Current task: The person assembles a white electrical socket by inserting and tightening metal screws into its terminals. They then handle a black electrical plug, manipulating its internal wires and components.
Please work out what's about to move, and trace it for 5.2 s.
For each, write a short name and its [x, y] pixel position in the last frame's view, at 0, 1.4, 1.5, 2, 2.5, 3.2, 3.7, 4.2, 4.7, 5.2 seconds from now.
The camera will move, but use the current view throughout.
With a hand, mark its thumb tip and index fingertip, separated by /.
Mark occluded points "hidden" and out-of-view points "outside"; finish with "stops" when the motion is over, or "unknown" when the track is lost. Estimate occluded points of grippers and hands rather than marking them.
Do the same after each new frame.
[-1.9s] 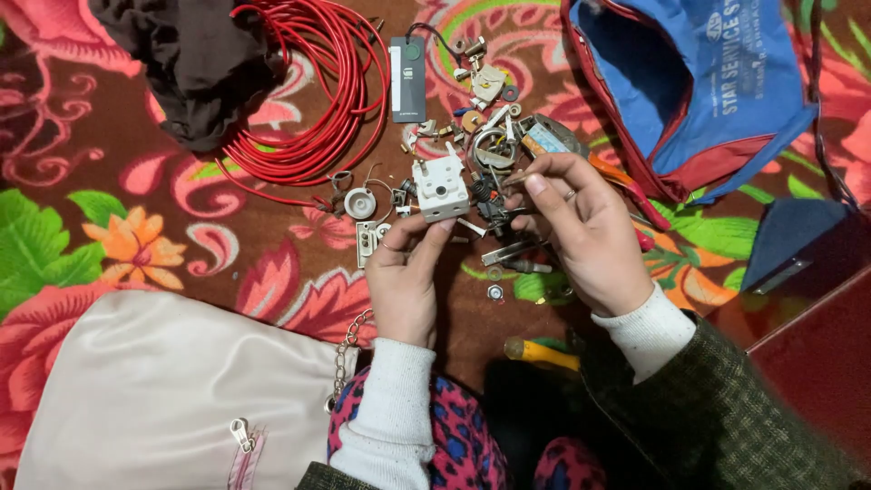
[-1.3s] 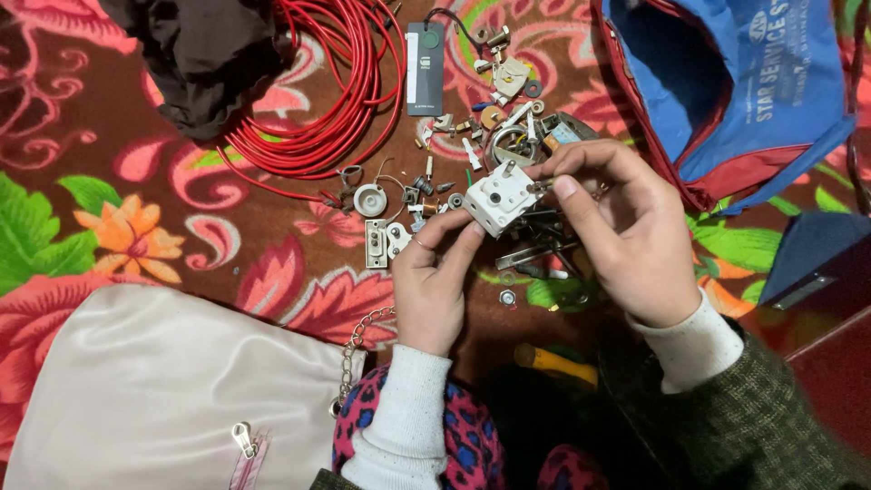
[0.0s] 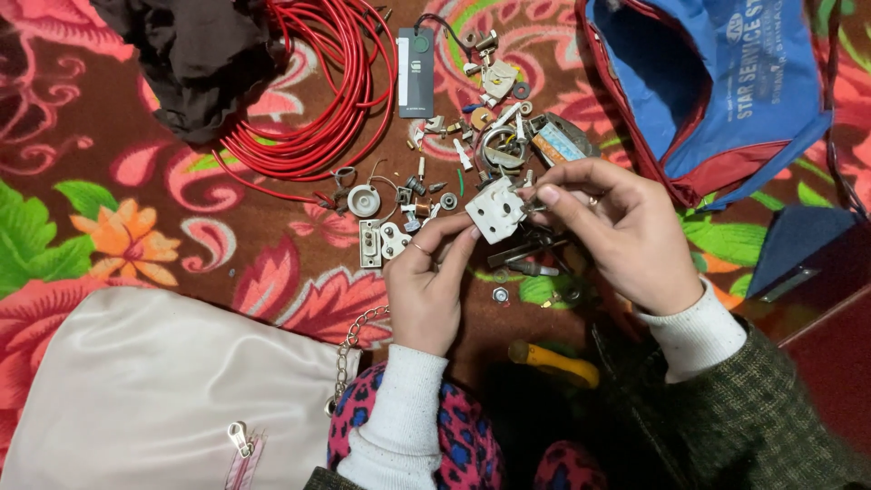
white plastic socket adapter: [497, 211] [502, 217] [499, 223] [492, 232] [510, 216] [500, 215] [506, 217] [496, 226] [489, 235] [485, 232]
small metal terminal pin: [532, 204] [521, 207] [519, 223] [508, 243] [533, 192] [535, 203] hidden hidden hidden [535, 215]
left hand: [473, 232]/[476, 222] [480, 240]/[481, 236] [478, 242]/[481, 239] [472, 244]/[471, 248] [498, 244]/[491, 242] [474, 231]/[478, 223] [482, 230]/[485, 222] [487, 227]/[484, 182] [480, 220]/[487, 210] [471, 218]/[478, 219]
right hand: [545, 194]/[538, 188] [531, 211]/[524, 197] [528, 221]/[521, 207] [515, 243]/[531, 238] [535, 203]/[524, 182] [554, 201]/[535, 182] [534, 238]/[528, 197] [525, 234]/[516, 200] [516, 222]/[502, 225] [533, 225]/[523, 200]

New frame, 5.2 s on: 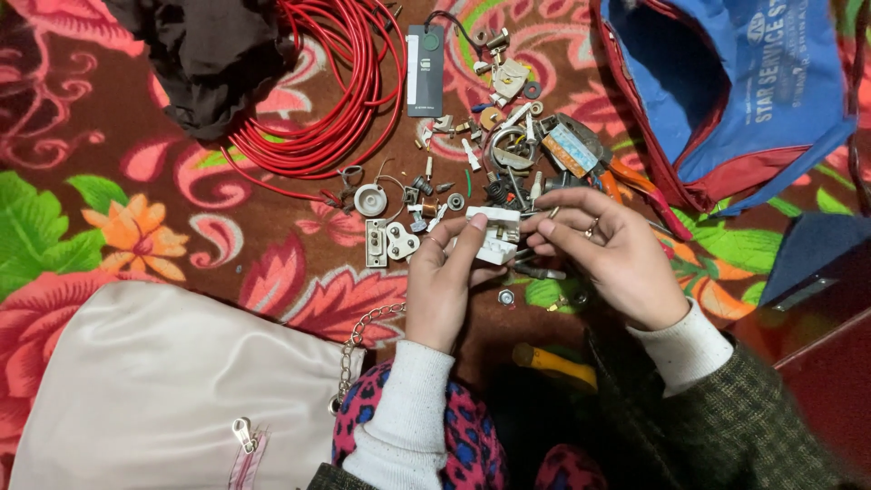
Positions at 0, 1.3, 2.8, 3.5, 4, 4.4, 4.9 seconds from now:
white plastic socket adapter: [493, 234] [499, 230] [515, 206] [502, 226] [507, 227] [500, 219] [494, 225]
small metal terminal pin: [543, 218] [516, 223] [542, 219] [518, 222] [513, 217] [507, 212] hidden
left hand: [478, 220]/[485, 220] [481, 216]/[488, 229] [513, 241]/[484, 201] [476, 216]/[490, 232] [478, 219]/[489, 227] [473, 214]/[481, 221] [465, 214]/[475, 223]
right hand: [541, 228]/[532, 202] [550, 221]/[541, 197] [550, 236]/[548, 214] [532, 237]/[531, 217] [528, 232]/[529, 212] [531, 230]/[530, 215] [530, 238]/[528, 219]

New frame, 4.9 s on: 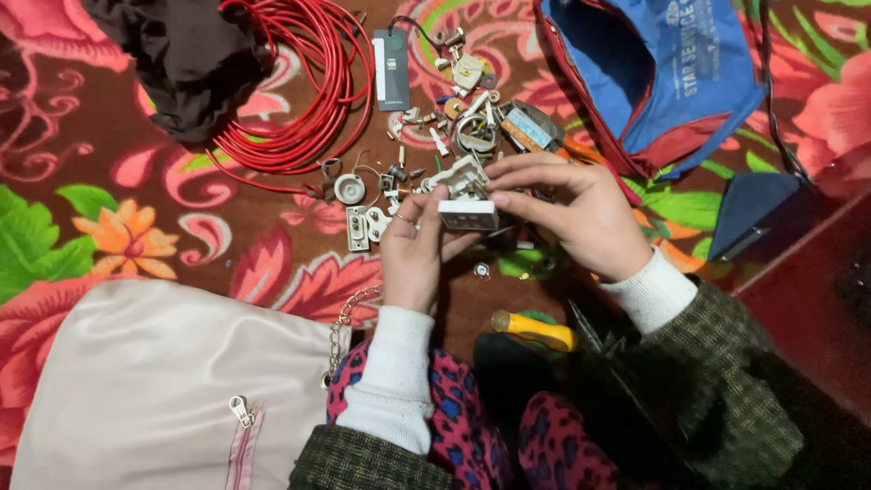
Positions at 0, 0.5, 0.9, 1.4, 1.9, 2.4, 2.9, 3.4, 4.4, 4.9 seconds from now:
white plastic socket adapter: [463, 197] [455, 190] [446, 192] [448, 187] [437, 192] [461, 190] [451, 190] [460, 203] [454, 241] [436, 233]
left hand: [436, 192]/[448, 201] [426, 187]/[431, 200] [416, 186]/[425, 197] [419, 184]/[425, 198] [404, 189]/[416, 203] [431, 186]/[442, 203] [423, 184]/[428, 197] [433, 195]/[437, 195] [400, 200]/[454, 193] [411, 198]/[435, 178]
right hand: [493, 203]/[490, 186] [484, 189]/[475, 177] [476, 189]/[468, 179] [473, 184]/[464, 173] [463, 189]/[456, 176] [485, 185]/[478, 174] [477, 184]/[469, 174] [482, 209]/[476, 193] [476, 242]/[474, 231] [495, 226]/[491, 216]

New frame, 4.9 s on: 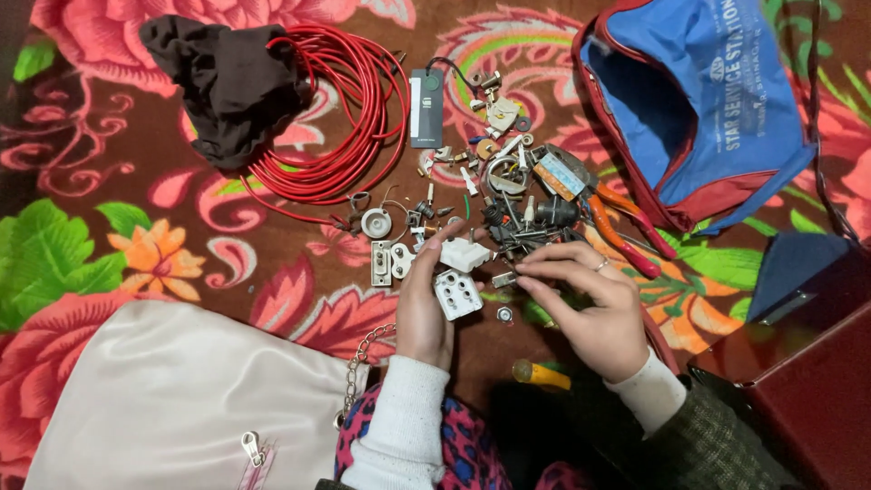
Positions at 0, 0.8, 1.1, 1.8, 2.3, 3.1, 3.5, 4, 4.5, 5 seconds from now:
white plastic socket adapter: [460, 279] [481, 288] [486, 287] [486, 267] [494, 265] [497, 260] [505, 260] [509, 246] [511, 255] [511, 256]
left hand: [437, 242]/[463, 222] [465, 255]/[490, 235] [472, 253]/[498, 233] [460, 270]/[465, 223] [472, 282]/[477, 222] [483, 283]/[476, 211] [491, 285]/[483, 215] [494, 263]/[495, 238] [519, 274]/[499, 248] [518, 268]/[502, 241]
right hand: [523, 280]/[519, 270] [481, 293]/[480, 248] [484, 288]/[484, 248] [513, 265]/[514, 236] [518, 272]/[518, 241] [497, 281]/[514, 232] [498, 288]/[511, 237] [505, 270]/[519, 225] [510, 286]/[523, 236] [523, 267]/[529, 234]

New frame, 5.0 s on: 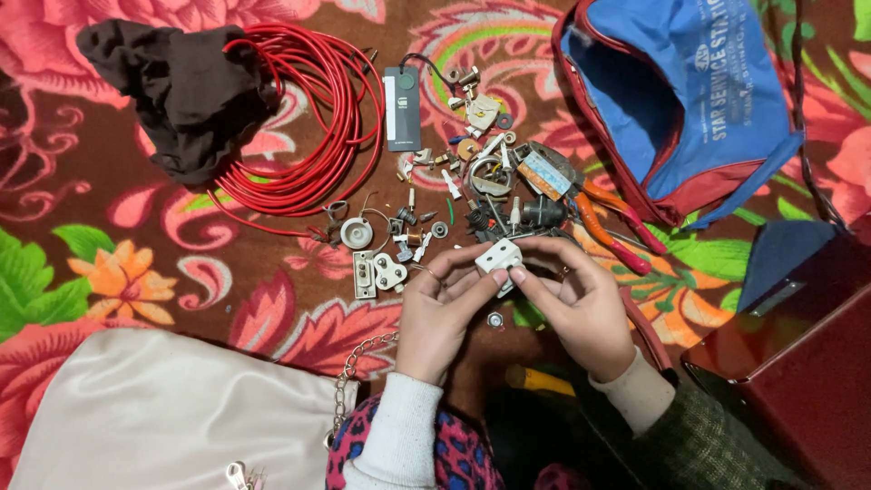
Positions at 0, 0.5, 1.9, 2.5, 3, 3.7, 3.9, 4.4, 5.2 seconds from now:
white plastic socket adapter: [499, 263] [496, 272] [497, 267] [439, 255] [437, 248] [448, 240] [451, 239] [440, 233] [448, 235]
long thin metal screw: hidden hidden hidden hidden hidden [489, 217] [489, 234] [480, 227] [503, 249]
left hand: [507, 276]/[489, 247] [507, 275]/[493, 246] [504, 263]/[491, 242] [432, 240]/[428, 232] [388, 231]/[428, 223] [457, 248]/[428, 225] [467, 253]/[430, 223] [467, 248]/[425, 217] [456, 252]/[420, 221]
right hand: [512, 274]/[516, 239] [504, 276]/[502, 247] [471, 290]/[485, 243] [507, 215]/[497, 199] [421, 172]/[417, 166] [498, 218]/[493, 202] [507, 232]/[499, 219] [500, 233]/[498, 227] [510, 262]/[507, 243]

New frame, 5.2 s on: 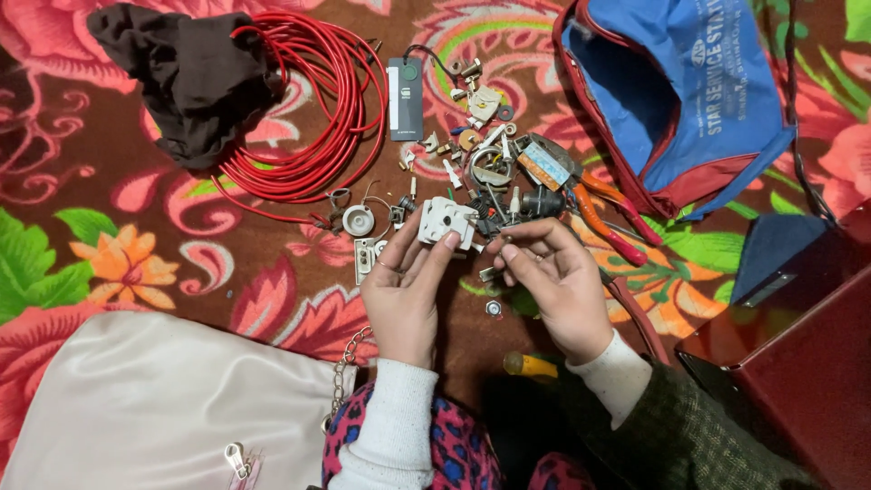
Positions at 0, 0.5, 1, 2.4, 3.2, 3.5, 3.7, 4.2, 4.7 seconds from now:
white plastic socket adapter: [448, 223] [448, 223] [465, 231] [465, 228] [465, 228] [470, 233] [475, 239] [460, 243] [423, 240]
long thin metal screw: [501, 238] [476, 246] [486, 248] [487, 243] [515, 234] [516, 243] [517, 240] [510, 243] [521, 225]
left hand: [455, 240]/[420, 209] [445, 234]/[422, 211] [475, 251]/[448, 220] [476, 251]/[447, 217] [467, 244]/[442, 212] [454, 242]/[448, 214] [462, 245]/[457, 217] [446, 243]/[449, 213] [404, 244]/[406, 224]
right hand: [508, 251]/[505, 233] [483, 250]/[479, 234] [487, 258]/[491, 246] [486, 251]/[492, 238] [513, 243]/[511, 226] [514, 248]/[507, 232] [517, 241]/[502, 227] [505, 251]/[498, 228] [548, 239]/[544, 219]

